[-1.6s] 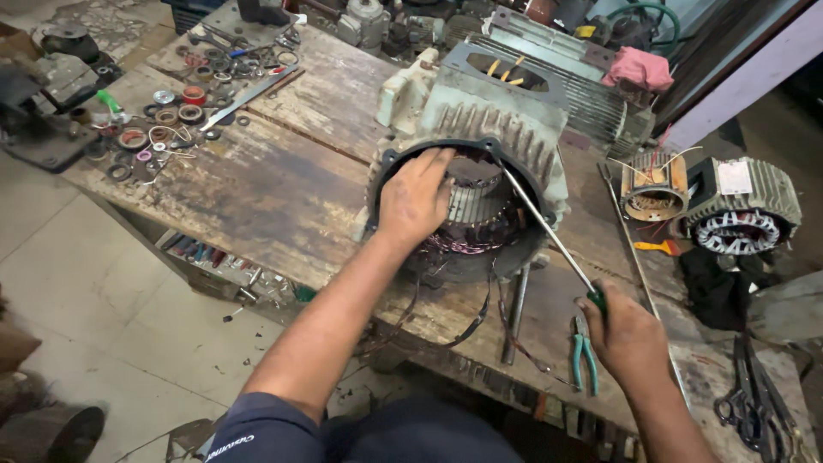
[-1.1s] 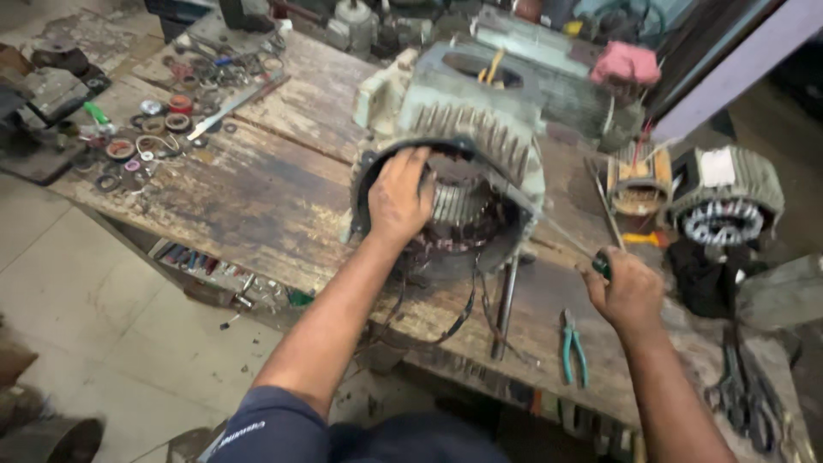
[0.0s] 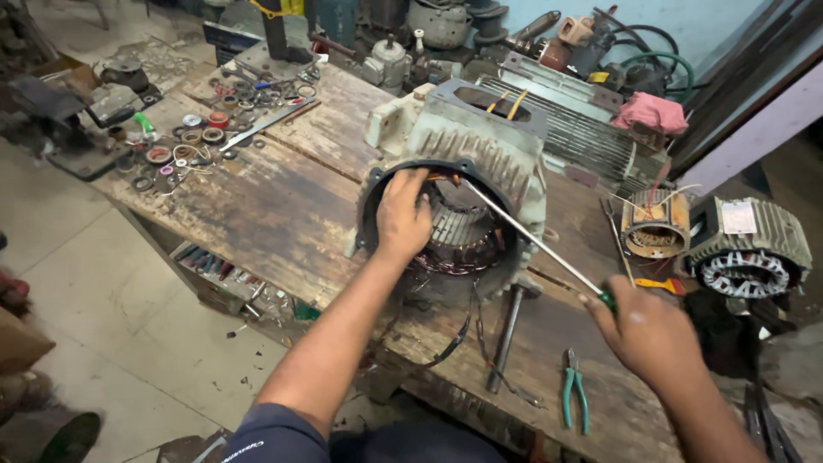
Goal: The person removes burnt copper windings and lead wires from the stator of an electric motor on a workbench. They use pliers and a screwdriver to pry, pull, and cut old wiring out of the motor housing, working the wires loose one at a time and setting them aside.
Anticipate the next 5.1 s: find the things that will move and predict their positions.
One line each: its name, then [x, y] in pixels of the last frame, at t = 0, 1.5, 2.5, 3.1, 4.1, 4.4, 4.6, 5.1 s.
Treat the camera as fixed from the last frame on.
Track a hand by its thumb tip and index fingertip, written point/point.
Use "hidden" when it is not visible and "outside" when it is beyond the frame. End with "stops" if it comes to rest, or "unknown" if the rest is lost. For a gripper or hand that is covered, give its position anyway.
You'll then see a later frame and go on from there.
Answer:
long green-handled screwdriver: [540, 247] [525, 267] [489, 261] [538, 288] [591, 266] [540, 227] [496, 223] [597, 302]
single orange-sleeved lead wire: hidden [450, 199] [458, 223] [469, 213] [441, 241] [436, 242] [441, 226] [446, 239]
left hand: [423, 199]/[425, 170] [426, 202]/[421, 177] [450, 244]/[447, 227] [477, 236]/[460, 225] [454, 249]/[443, 231] [436, 217]/[454, 235] [436, 219]/[449, 240] [441, 242]/[442, 254]
right hand: [587, 302]/[613, 294] [568, 315]/[583, 299] [541, 287]/[550, 269] [573, 344]/[586, 331] [600, 330]/[612, 315] [584, 304]/[599, 276] [549, 292]/[559, 265] [584, 361]/[591, 351]

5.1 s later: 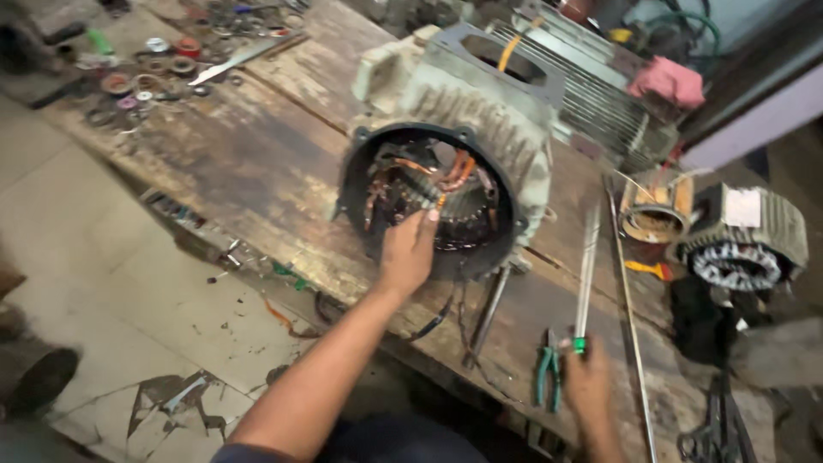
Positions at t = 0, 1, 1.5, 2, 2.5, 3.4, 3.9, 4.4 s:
long green-handled screwdriver: [586, 283] [519, 331] stops
small teal cutting pliers: [548, 368] [558, 331] [512, 262] [509, 264] [509, 256] [479, 232] [500, 259] [483, 240]
single orange-sleeved lead wire: [437, 208] [459, 228] [475, 250] [479, 256] [461, 236] [451, 227] stops
left hand: [431, 212]/[432, 224] [450, 233]/[448, 257] [468, 252]/[461, 273] [472, 257]/[464, 278] [451, 239]/[440, 261] [442, 230]/[440, 252] stops
right hand: [565, 340]/[573, 331] [540, 345]/[553, 352] [497, 277]/[519, 274] [486, 270]/[513, 269] [500, 257]/[525, 269] [462, 243]/[488, 239] [488, 270]/[506, 289] [460, 248]/[487, 263]

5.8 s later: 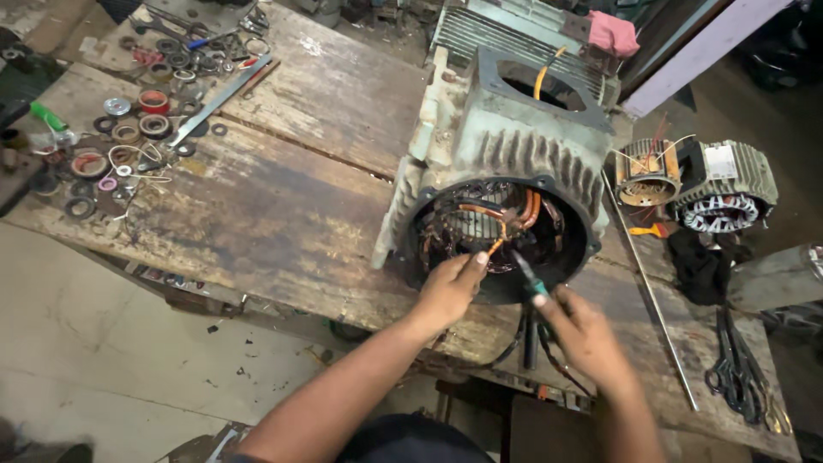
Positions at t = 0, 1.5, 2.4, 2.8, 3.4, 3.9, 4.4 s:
small teal cutting pliers: [534, 283] [525, 244] [511, 227] [531, 279] [593, 334] [593, 351] [593, 351]
single orange-sleeved lead wire: [492, 250] [478, 253] [472, 247] [434, 301] [443, 318] [422, 330] [427, 280]
bunch of yellow-orange lead wires: [531, 207] [531, 207] [531, 207] [497, 227] [505, 221] [490, 222] [543, 221]
left hand: [483, 257]/[479, 283] [468, 263]/[468, 287] [461, 253]/[474, 275] [419, 305]/[432, 326] [438, 313]/[445, 334] [418, 319]/[432, 323] [421, 284]/[430, 301]
right hand: [538, 298]/[547, 308] [523, 257]/[544, 261] [507, 229]/[530, 232] [531, 296]/[556, 289] [586, 338]/[599, 341] [604, 294]/[617, 277] [450, 289]/[459, 257]

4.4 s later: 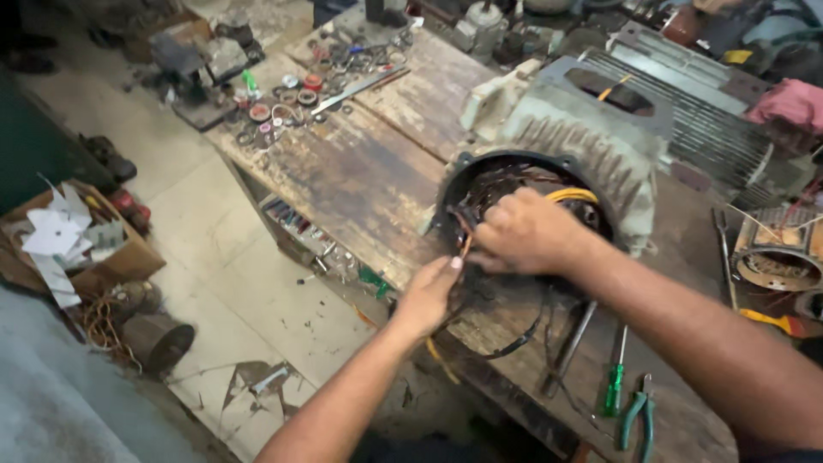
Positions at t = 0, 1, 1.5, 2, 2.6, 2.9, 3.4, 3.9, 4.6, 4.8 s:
large grey finned motor stator housing: [553, 167] [530, 166] [545, 166] [545, 190] stops
single orange-sleeved lead wire: [460, 255] [415, 354] [408, 358] [366, 326] [375, 308] [351, 314] [382, 333] [382, 333] [442, 314] [417, 316]
bunch of yellow-orange lead wires: [559, 195] [635, 126] [613, 183] [579, 178] stops
burnt black lead wire with orange end: hidden [450, 315] [450, 315] [450, 315] [437, 400] [432, 438] [448, 393] [502, 426] [451, 374] [448, 355]
left hand: [457, 261]/[462, 281] [400, 374]/[397, 372] [395, 389]/[394, 385] [346, 351]/[341, 347] [382, 337]/[396, 326] [435, 457]/[442, 452] [429, 443]/[441, 444] [272, 310]/[310, 333] [441, 334]/[435, 321] [437, 346]/[429, 337]
right hand: [475, 262]/[492, 235] [519, 164]/[563, 151] [503, 220]/[521, 187] [442, 401]/[456, 346] [441, 281]/[445, 274] [407, 266]/[414, 257] [458, 359]/[452, 370] [502, 404]/[497, 408] [441, 412]/[456, 389] [543, 434]/[559, 427]

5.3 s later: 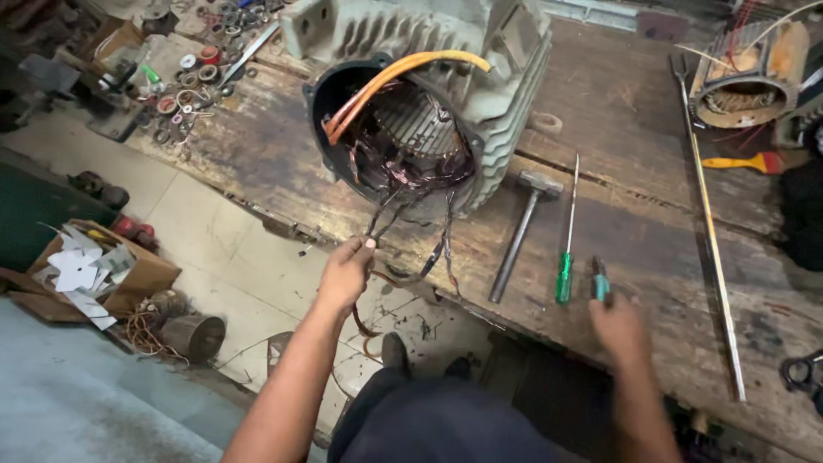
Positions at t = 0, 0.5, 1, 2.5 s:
small teal cutting pliers: [601, 283] [592, 228] [490, 226] [461, 242]
single orange-sleeved lead wire: [366, 235] [347, 263] stops
burnt black lead wire with orange end: [358, 286] [371, 272] stops
left hand: [371, 243]/[378, 250] [388, 252]/[397, 256] [414, 257]/[410, 269] [420, 253]/[418, 271]
right hand: [589, 294]/[609, 293] [601, 268]/[584, 245] [539, 236]/[535, 239] [505, 248]/[508, 256]

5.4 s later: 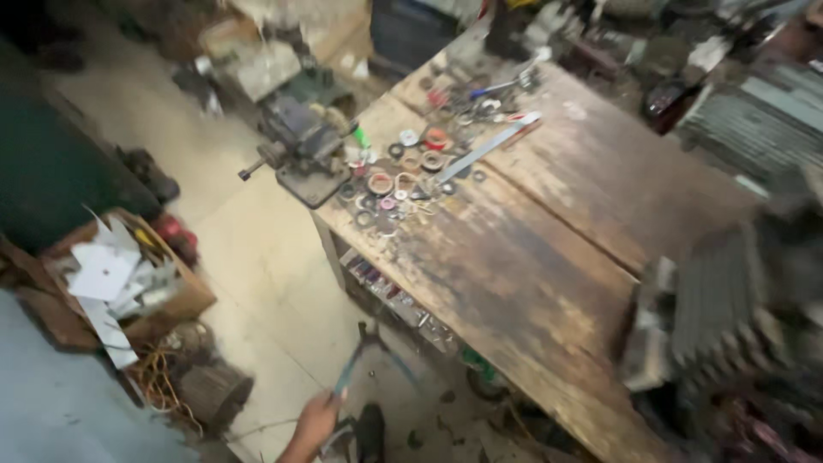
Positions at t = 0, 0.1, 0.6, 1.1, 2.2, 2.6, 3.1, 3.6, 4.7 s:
large blue-handled cable cutters: [373, 358] [387, 404] outside outside outside outside outside outside outside
left hand: [349, 382]/[342, 390] [351, 440]/[348, 449] outside outside outside outside outside outside outside
right hand: outside/[492, 430] outside/[496, 450] outside outside outside outside outside outside outside

